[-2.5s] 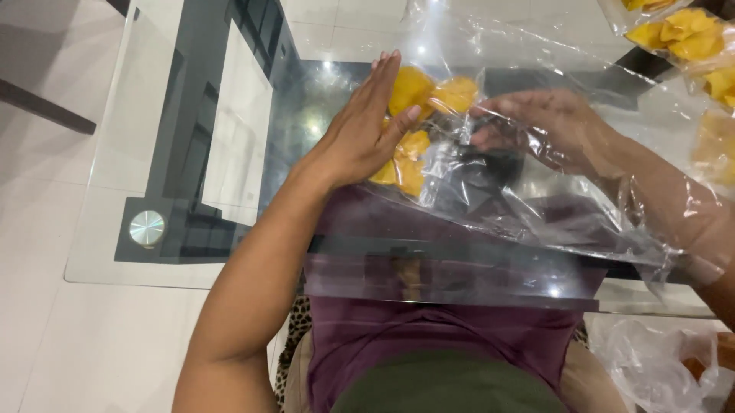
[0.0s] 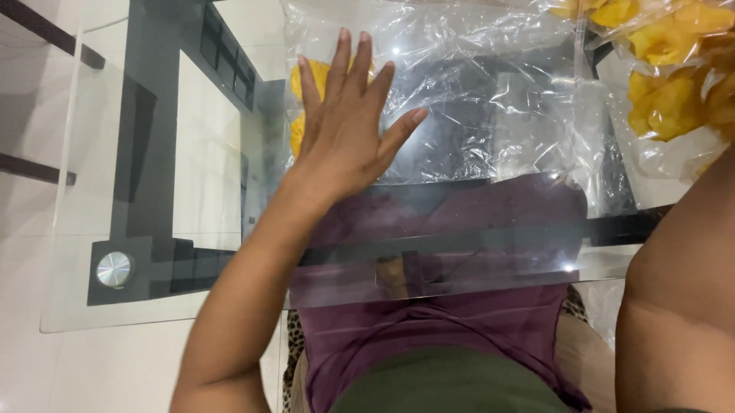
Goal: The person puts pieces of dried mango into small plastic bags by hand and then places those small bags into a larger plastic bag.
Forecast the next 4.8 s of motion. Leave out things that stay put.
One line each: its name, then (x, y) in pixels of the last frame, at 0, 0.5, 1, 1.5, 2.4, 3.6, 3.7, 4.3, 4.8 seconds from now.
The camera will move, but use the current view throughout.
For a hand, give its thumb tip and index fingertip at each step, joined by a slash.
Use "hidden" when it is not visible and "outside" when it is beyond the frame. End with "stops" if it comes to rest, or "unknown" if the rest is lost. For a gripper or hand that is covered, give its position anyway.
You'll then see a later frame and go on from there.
small bag of dried mango: (675, 37) (665, 28) (656, 19) (408, 163) (414, 175) (410, 184) (410, 185) (410, 188) (408, 192)
left hand: (424, 112)/(393, 64) (398, 112)/(386, 97) (408, 117)/(395, 78) (410, 128)/(418, 120) (413, 119)/(419, 108) (393, 105)/(402, 86) (393, 106)/(401, 89) (387, 110)/(399, 92) (390, 109)/(396, 107)

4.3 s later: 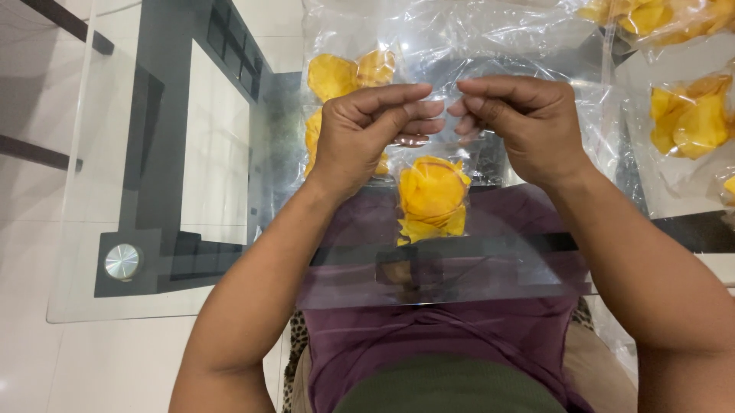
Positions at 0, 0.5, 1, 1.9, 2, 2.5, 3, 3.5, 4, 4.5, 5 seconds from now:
small bag of dried mango: (433, 188) (431, 193) (431, 193) (433, 190) (433, 190) (438, 183) (438, 182) (440, 184) (439, 175) (440, 172) (435, 171)
left hand: (415, 107)/(428, 88) (418, 106)/(424, 104) (422, 111)/(419, 82) (419, 113)/(424, 100) (416, 113)/(425, 97) (409, 110)/(424, 95) (404, 121)/(424, 101) (422, 120)/(426, 98) (415, 116)/(424, 98) (422, 112)/(422, 91) (430, 122)/(431, 115)
right hand: (471, 103)/(462, 86) (464, 109)/(453, 96) (462, 110)/(452, 99) (462, 108)/(461, 102) (464, 107)/(461, 101) (471, 106)/(463, 97) (471, 106)/(458, 103) (466, 113)/(459, 86) (462, 112)/(455, 97) (463, 110)/(457, 100) (467, 118)/(465, 65)

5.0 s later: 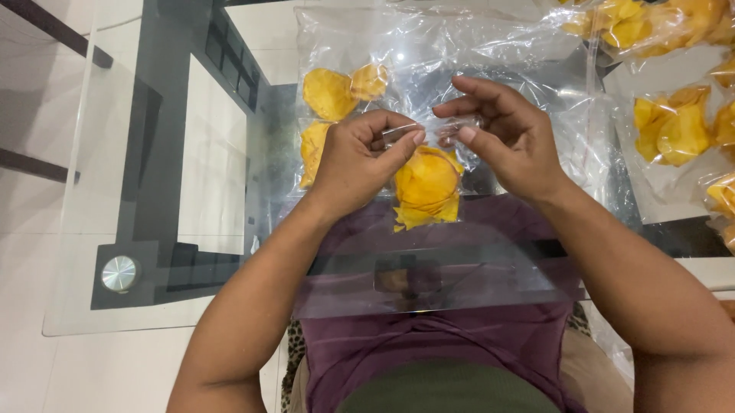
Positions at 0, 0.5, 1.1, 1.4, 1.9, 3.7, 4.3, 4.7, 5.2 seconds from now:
large clear plastic bag: (448, 98) (448, 98) (448, 98) (448, 98) (448, 98) (448, 98) (448, 98) (441, 134) (441, 147)
small bag of dried mango: (427, 181) (416, 182) (426, 178) (426, 177) (429, 166) (628, 97) (552, 98) (466, 145) (397, 100)
left hand: (421, 134)/(422, 127) (414, 133)/(421, 121) (397, 139)/(425, 119) (392, 136)/(424, 112) (419, 134)/(419, 115) (364, 102)/(332, 63) (407, 114)/(365, 54) (487, 185)/(501, 177) (500, 235)/(511, 232)
right hand: (457, 130)/(454, 79) (450, 133)/(446, 112) (460, 124)/(451, 118) (465, 120)/(450, 119) (471, 118)/(455, 121) (677, 80)/(663, 90) (607, 72)/(615, 101) (534, 115)/(526, 127) (474, 92)/(473, 103)

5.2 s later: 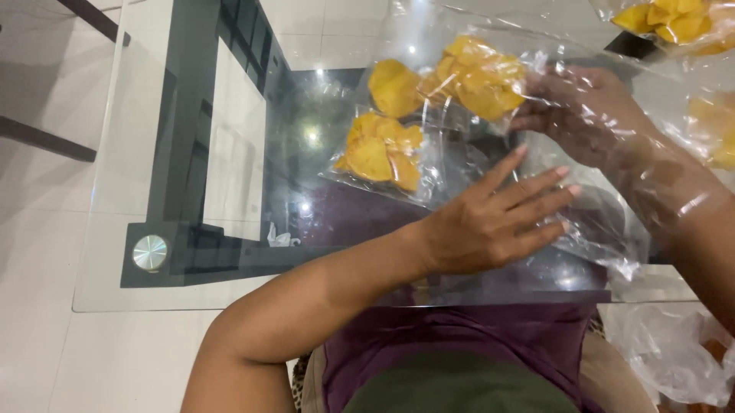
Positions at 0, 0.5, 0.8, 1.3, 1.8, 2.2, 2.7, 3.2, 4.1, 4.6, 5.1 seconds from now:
large clear plastic bag: (517, 132) (504, 127) (512, 130) (521, 130) (519, 129) (525, 129) (519, 124) (509, 89) (525, 81) stops
small bag of dried mango: (482, 78) (433, 43) (426, 43) (431, 47) (423, 46) (421, 44) (407, 25) stops
small bag of dried mango: (670, 18) (670, 18) (670, 18) (670, 18) (670, 18) (670, 18) (670, 18) (670, 18) (670, 18) (686, 21) (728, 13)
left hand: (548, 228)/(564, 226) (554, 232)/(565, 229) (493, 126)/(474, 54) (425, 88)/(389, 41) (427, 86)/(389, 39) (446, 99)/(427, 52) (444, 97)/(417, 54) (435, 69)/(390, 28) (445, 76)/(415, 26) (467, 100)/(447, 67) (492, 126)/(492, 69)
right hand: (527, 80)/(525, 91) (476, 38)/(470, 57) (472, 51)/(471, 60) (469, 68)/(477, 43) (453, 85)/(456, 46) (447, 83)/(462, 66) (475, 105)/(484, 39) (701, 10)/(657, 14) unknown

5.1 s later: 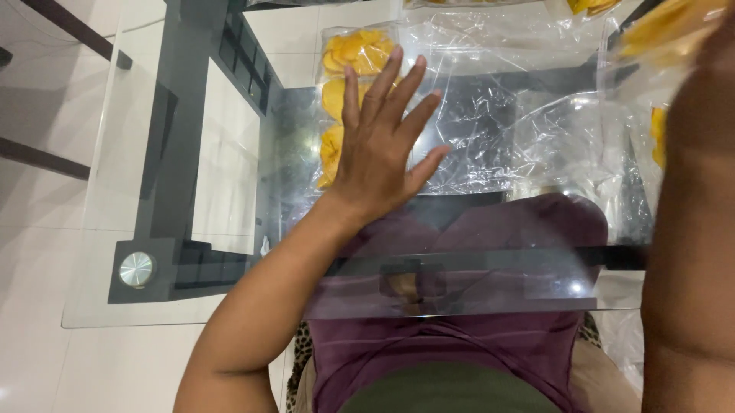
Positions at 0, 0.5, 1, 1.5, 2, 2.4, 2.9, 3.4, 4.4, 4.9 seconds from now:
small bag of dried mango: (668, 31) (461, 157) (445, 181) (439, 182) (439, 187) (445, 183) (446, 186) (443, 191) (446, 185) (455, 179)
left hand: (455, 142)/(440, 91) (426, 153)/(465, 127) (437, 132)/(458, 148) (428, 125)/(436, 115) (428, 126)/(435, 104) (422, 124)/(435, 103) (415, 129)/(435, 125) (435, 131)/(428, 134) (426, 130)/(433, 108) (420, 128)/(431, 116)
right hand: outside/(700, 20) (506, 92)/(497, 103) (479, 117)/(485, 107) (473, 117)/(474, 111) (471, 121)/(468, 107) (479, 116)/(474, 105) (486, 117)/(475, 117) (481, 128)/(470, 120) (469, 125)/(463, 116) (481, 125)/(473, 106)

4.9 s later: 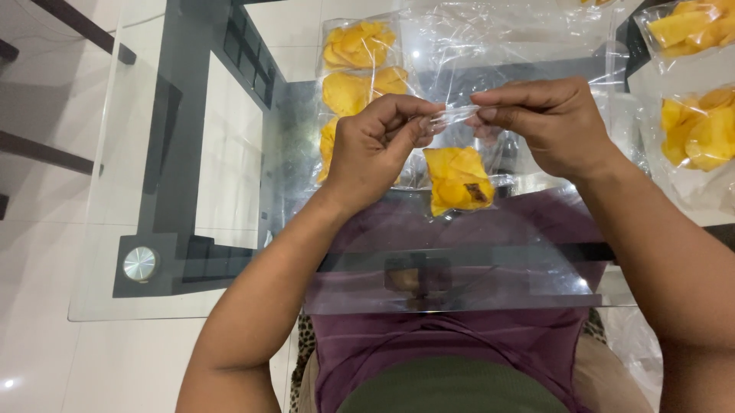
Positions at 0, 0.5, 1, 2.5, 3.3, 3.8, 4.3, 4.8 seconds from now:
small bag of dried mango: (458, 173) (459, 168) (457, 167) (452, 153) (437, 112) (429, 102) (500, 47) (677, 48)
left hand: (423, 121)/(433, 109) (422, 122)/(436, 111) (420, 122)/(436, 116) (416, 125)/(433, 115) (414, 105)/(410, 103) (444, 132)/(442, 129) (460, 147)/(452, 114) (401, 92)/(390, 82)
right hand: (485, 118)/(478, 98) (493, 112)/(483, 102) (494, 111)/(478, 105) (482, 111)/(479, 104) (507, 85)/(523, 54) (465, 119)/(452, 131) (548, 55)/(541, 69) (714, 37)/(693, 33)

